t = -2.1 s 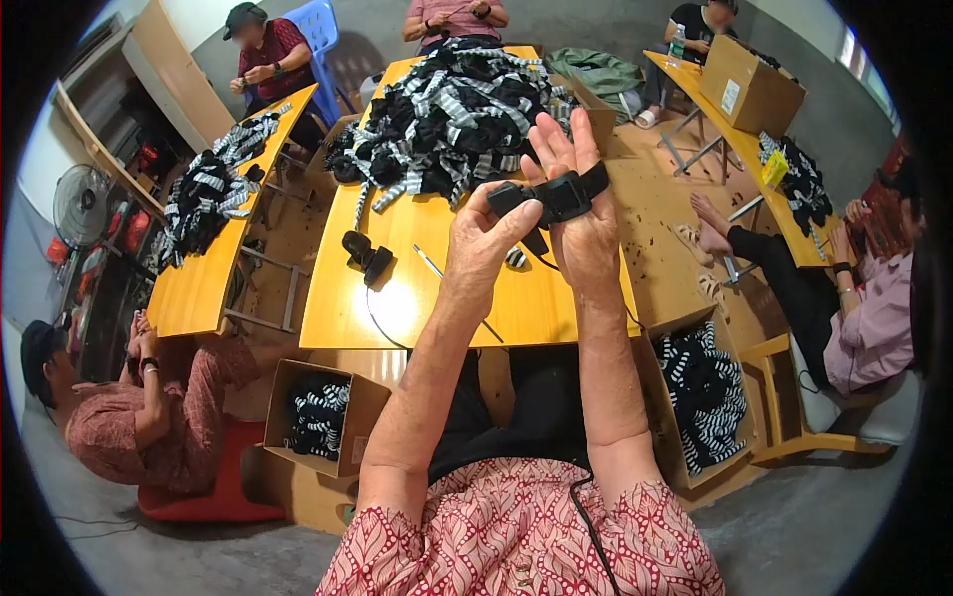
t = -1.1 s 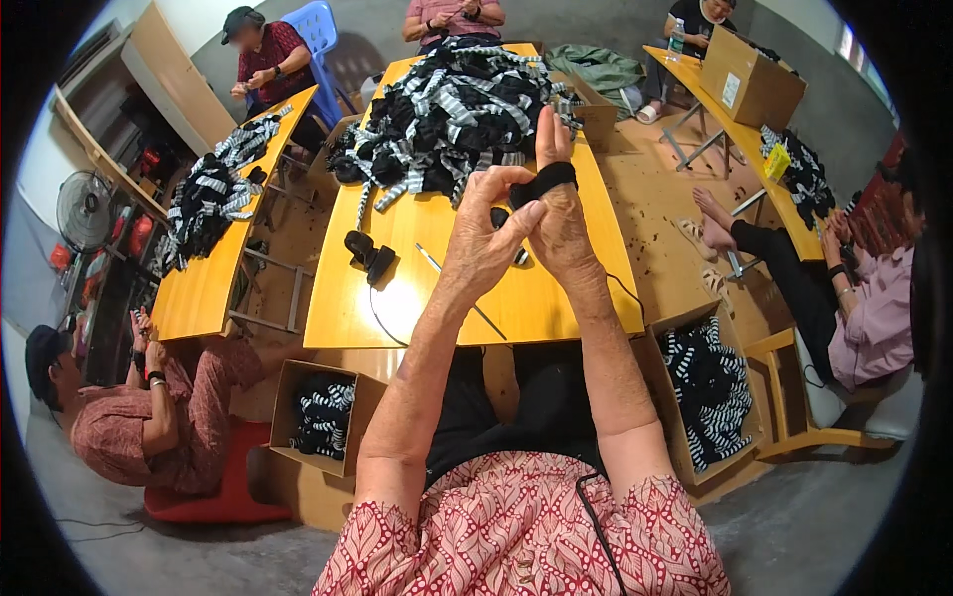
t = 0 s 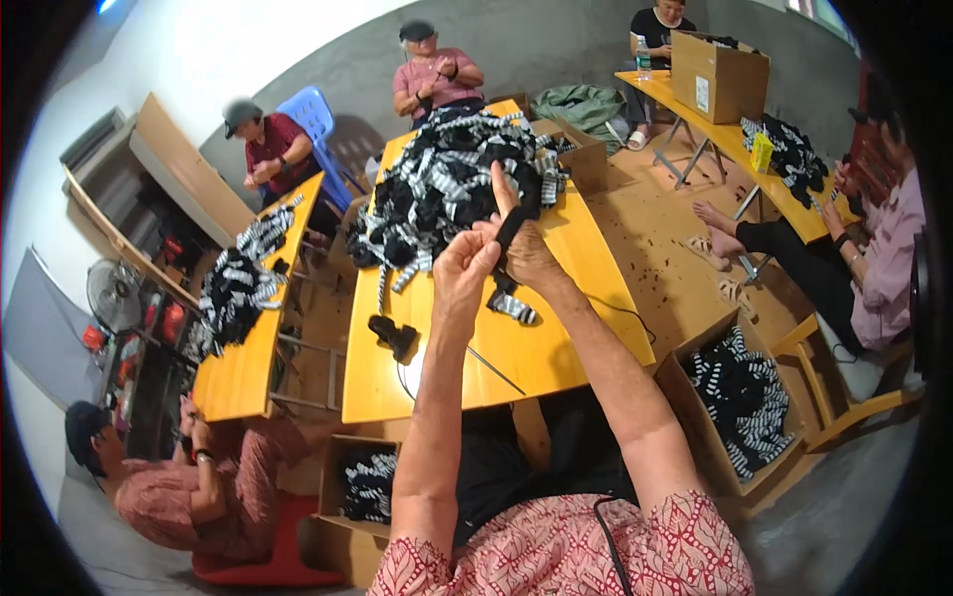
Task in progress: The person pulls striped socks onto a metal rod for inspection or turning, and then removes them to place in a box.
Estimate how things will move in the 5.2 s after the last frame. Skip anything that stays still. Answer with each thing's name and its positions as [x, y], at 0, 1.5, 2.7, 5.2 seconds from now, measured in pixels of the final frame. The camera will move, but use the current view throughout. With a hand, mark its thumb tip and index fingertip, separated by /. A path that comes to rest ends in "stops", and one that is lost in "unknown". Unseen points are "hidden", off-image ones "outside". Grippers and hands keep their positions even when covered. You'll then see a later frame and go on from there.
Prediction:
black wrist camera with strap: [509, 229] [487, 255] [491, 251] [487, 264]
left hand: [494, 242]/[497, 244] [481, 263]/[476, 248] [472, 254]/[476, 251] [471, 273]/[476, 269]
right hand: [477, 226]/[499, 162] [464, 231]/[484, 187] [476, 218]/[504, 184] [439, 201]/[423, 181]

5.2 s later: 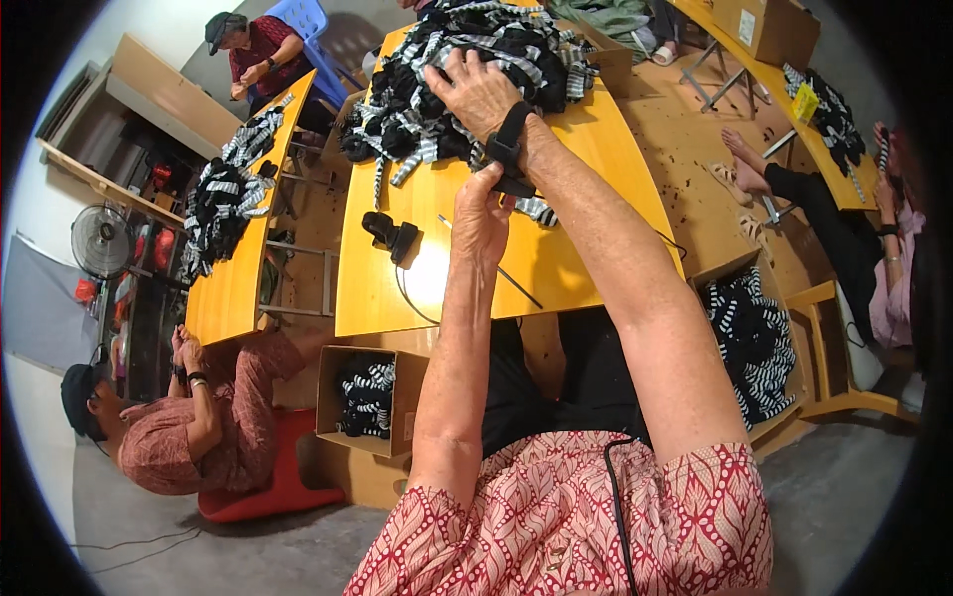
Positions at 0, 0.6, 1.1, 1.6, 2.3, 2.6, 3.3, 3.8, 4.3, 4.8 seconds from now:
black wrist camera with strap: [508, 158] [518, 163] [539, 174] [563, 219] [558, 250] [562, 257] [593, 254] [593, 238] [598, 222] [644, 262]
left hand: [489, 168]/[493, 164] [501, 163]/[507, 149] [517, 178]/[521, 148] [403, 157]/[416, 124] [570, 225]/[574, 205] [581, 192]/[580, 175] [579, 250]/[586, 235] [566, 277]/[584, 261] [552, 279]/[584, 242] [503, 291]/[514, 255]
right hand: [451, 86]/[432, 63] [468, 39]/[474, 19] [458, 16]/[445, 14] [400, 188]/[390, 166] [419, 257]/[398, 243] [430, 263]/[409, 244] [466, 216]/[466, 208] [471, 190]/[472, 187] [468, 169]/[466, 174] [536, 179]/[527, 185]

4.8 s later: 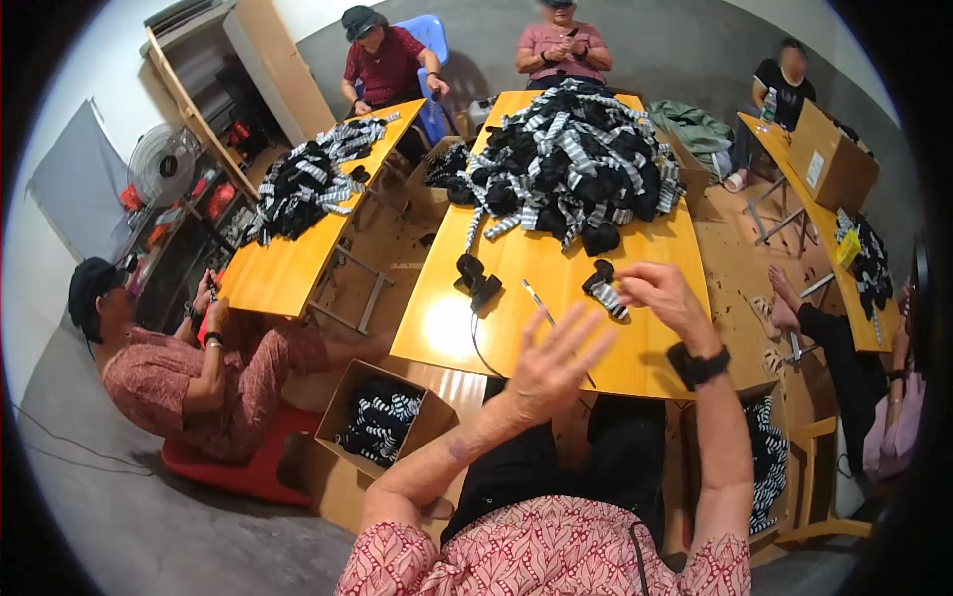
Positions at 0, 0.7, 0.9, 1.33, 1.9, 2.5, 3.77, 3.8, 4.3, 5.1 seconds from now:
black wrist camera with strap: [695, 365] [609, 335] [596, 333] [577, 350] [611, 357] [629, 363] [638, 363] [636, 363] [650, 391] [655, 384]
black wrist camera with strap: [476, 282] [485, 281] [480, 282] [481, 275] [507, 280] [517, 299] [521, 305] [519, 310] [519, 344] [524, 303]
left hand: [581, 359]/[605, 331] [470, 273]/[471, 262] [467, 265]/[467, 260] [463, 263]/[468, 256] [483, 280]/[490, 270] [499, 293]/[492, 264] [516, 288]/[503, 246] [514, 291]/[499, 249] [534, 323]/[494, 247] [546, 305]/[549, 250]
right hand: [632, 274]/[621, 277] [526, 277]/[524, 274] [510, 284]/[515, 270] [496, 296]/[498, 268] [521, 299]/[518, 260] [536, 320]/[527, 282] [544, 313]/[534, 300] [541, 319]/[530, 304] [537, 365]/[519, 336] [551, 316]/[553, 304]

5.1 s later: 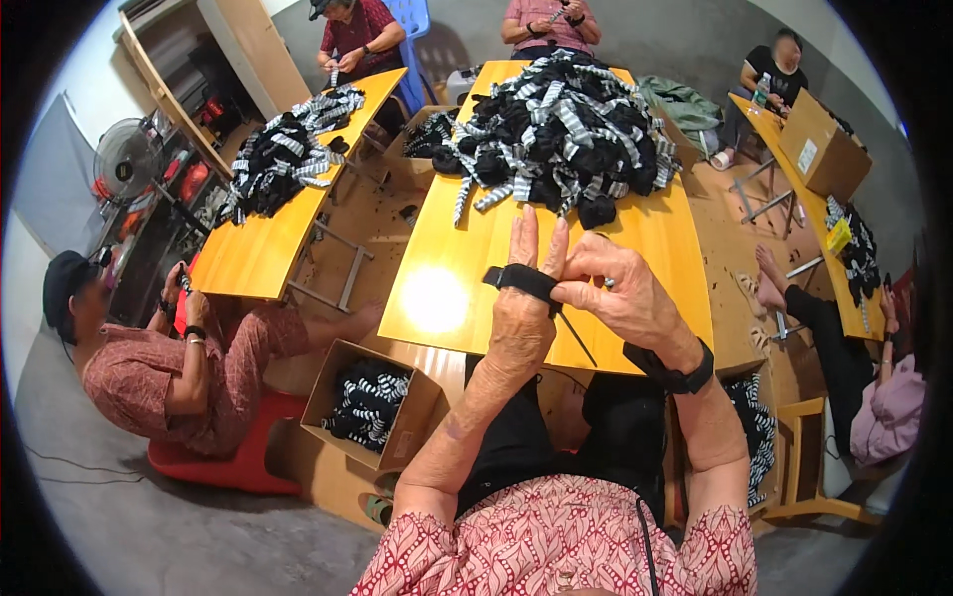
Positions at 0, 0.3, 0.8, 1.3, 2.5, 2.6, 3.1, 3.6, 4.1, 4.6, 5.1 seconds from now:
black wrist camera with strap: [670, 370] [662, 378] [666, 380] [664, 386] [663, 373] [671, 375] [687, 394] [659, 398] [664, 389] [650, 391] [640, 406]
black wrist camera with strap: [532, 285] [524, 302] [537, 304] [531, 305] [532, 292] [538, 292] [556, 294] [552, 292] [555, 298] [547, 304] [541, 318]
left hand: [549, 284]/[557, 226] [552, 284]/[533, 224] [566, 288]/[514, 231] [566, 286]/[540, 229] [592, 286]/[603, 244] [598, 286]/[600, 242] [558, 255]/[547, 233] [548, 256]/[537, 234] [559, 264]/[544, 245] [555, 249]/[504, 234] [558, 219]/[495, 180]
right hand: [559, 298]/[560, 284] [550, 324]/[559, 316] [546, 325]/[559, 304] [552, 337]/[576, 315] [556, 304]/[568, 299] [553, 316]/[565, 309] [584, 308]/[588, 269] [558, 336]/[578, 260] [571, 313]/[577, 287] [562, 319]/[565, 292] [553, 333]/[559, 302]

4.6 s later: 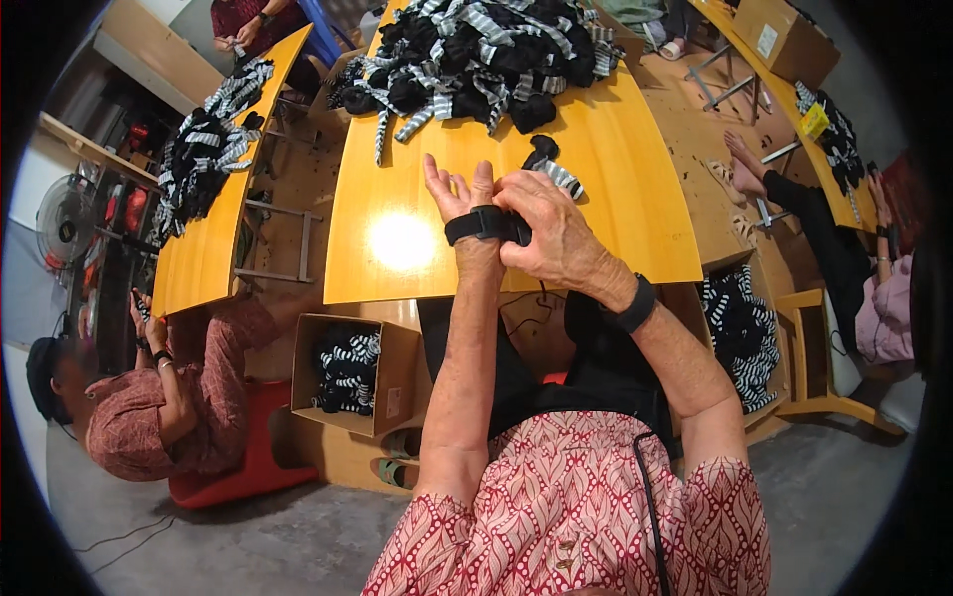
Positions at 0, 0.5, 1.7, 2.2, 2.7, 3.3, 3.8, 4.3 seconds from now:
black wrist camera with strap: [631, 307] [621, 327] [666, 362] [664, 385] [675, 364] [689, 333] [675, 326] [687, 343]
black wrist camera with strap: [491, 225] [485, 243] [470, 336] [482, 359] [550, 394] [556, 388] [557, 379] [537, 375]
left hand: [487, 161]/[430, 159] [485, 127]/[398, 102] [440, 118]/[470, 78] [388, 168]/[439, 90] [696, 384]/[751, 380] [674, 447]/[691, 429] [670, 443]/[688, 423] [624, 447]/[645, 426]
right hand: [511, 239]/[507, 207] [502, 258]/[501, 220] [564, 270]/[559, 233] [534, 345]/[527, 324] [564, 302]/[538, 295] [566, 349]/[540, 361] [569, 330]/[560, 337] [557, 375]/[518, 342]

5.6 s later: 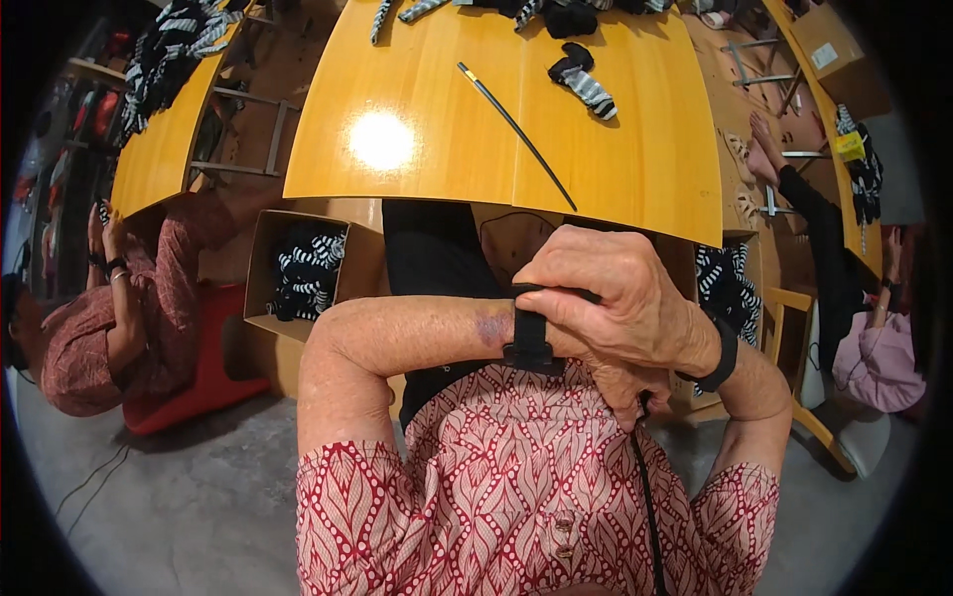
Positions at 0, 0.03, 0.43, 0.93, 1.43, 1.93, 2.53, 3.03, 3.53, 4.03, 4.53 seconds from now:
black wrist camera with strap: [718, 358] [718, 358] [734, 384] [683, 370] [641, 337] [683, 324] [640, 331] [621, 314] [606, 322] [660, 280] [646, 249]
black wrist camera with strap: [532, 340] [531, 340] [504, 316] [507, 211] [483, 205] [475, 202] [447, 202] [456, 218] [471, 226] [387, 246] [456, 302]
left hand: [622, 410]/[647, 391] [630, 403]/[653, 384] [652, 350]/[668, 336] [618, 98]/[607, 79] [554, 88]/[556, 77] [508, 38]/[511, 37] [431, 40]/[434, 34] [467, 43]/[472, 38] [512, 50]/[507, 49] [437, 83]/[446, 78] [561, 135]/[564, 125]
right hand: [541, 305]/[539, 288] [539, 305]/[536, 287] [554, 373]/[530, 337] [547, 226]/[547, 202] [499, 211]/[518, 205] [571, 173]/[565, 152] [499, 280]/[495, 154] [487, 226]/[490, 195] [487, 241]/[490, 221] [574, 159]/[579, 148] [604, 92]/[592, 88]

